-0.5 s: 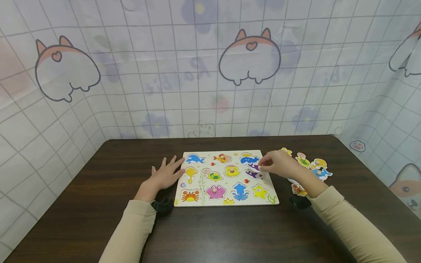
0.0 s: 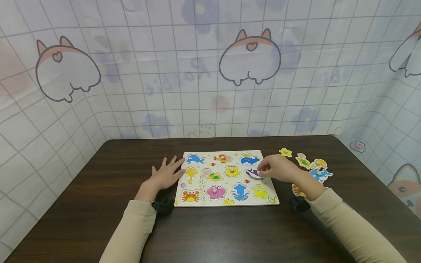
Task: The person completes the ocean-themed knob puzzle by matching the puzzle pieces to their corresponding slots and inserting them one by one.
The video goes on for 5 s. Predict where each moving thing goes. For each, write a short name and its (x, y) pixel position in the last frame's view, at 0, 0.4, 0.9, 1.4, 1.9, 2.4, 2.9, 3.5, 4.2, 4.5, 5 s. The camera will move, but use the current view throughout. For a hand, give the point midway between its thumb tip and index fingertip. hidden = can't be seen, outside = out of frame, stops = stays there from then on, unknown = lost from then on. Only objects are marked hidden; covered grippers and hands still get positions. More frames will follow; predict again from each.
right hand: (256, 172) (256, 173) (255, 173) (254, 173) (254, 173) (255, 173) (266, 173) (283, 172) (292, 174) stops

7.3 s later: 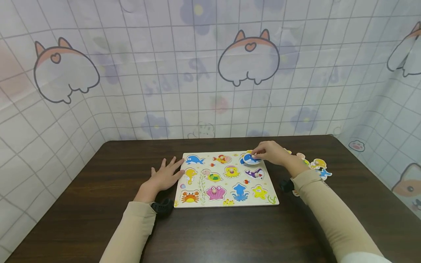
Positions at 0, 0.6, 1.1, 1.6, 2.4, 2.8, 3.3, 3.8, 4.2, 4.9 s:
right hand: (250, 155) (246, 156) (246, 157) (246, 157) (254, 150) (269, 143) (286, 150) (299, 158) stops

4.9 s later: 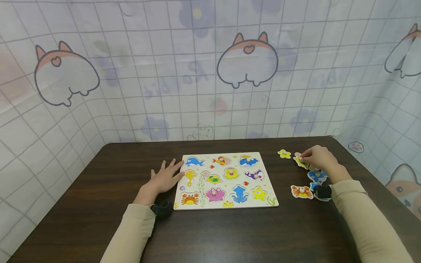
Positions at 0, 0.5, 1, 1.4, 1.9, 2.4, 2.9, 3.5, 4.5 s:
green turtle puzzle piece: (301, 161) (300, 157) (289, 156) (278, 156) (264, 158) (247, 163) (232, 166) (218, 171) (212, 177)
right hand: (297, 158) (295, 155) (284, 154) (274, 154) (260, 156) (243, 161) (231, 165) (217, 171) (210, 174)

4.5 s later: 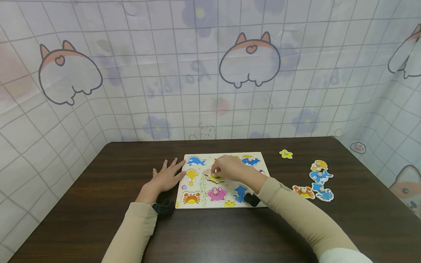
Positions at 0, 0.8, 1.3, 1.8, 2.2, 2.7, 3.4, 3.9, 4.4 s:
right hand: (212, 174) (211, 175) (212, 174) (224, 166) (239, 157) (258, 148) (280, 146) (284, 150) (283, 152)

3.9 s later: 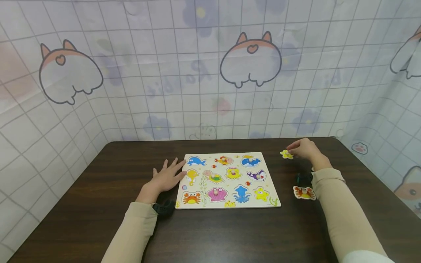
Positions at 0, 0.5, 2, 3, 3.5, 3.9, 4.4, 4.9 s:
yellow starfish puzzle piece: (287, 154) (287, 155) (281, 151) (270, 171) (264, 189) (262, 193) stops
right hand: (285, 150) (284, 153) (278, 149) (267, 170) (261, 186) (260, 191) stops

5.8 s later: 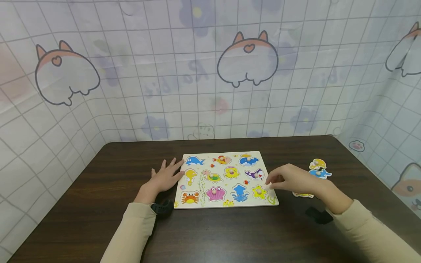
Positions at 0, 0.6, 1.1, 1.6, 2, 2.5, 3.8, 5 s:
orange crab puzzle piece: (303, 194) (303, 194) (302, 191) (302, 191) (300, 190) (290, 182) (244, 181) (205, 188)
right hand: (265, 185) (286, 183) (297, 187) (296, 189) (295, 187) (285, 180) (241, 179) (203, 186)

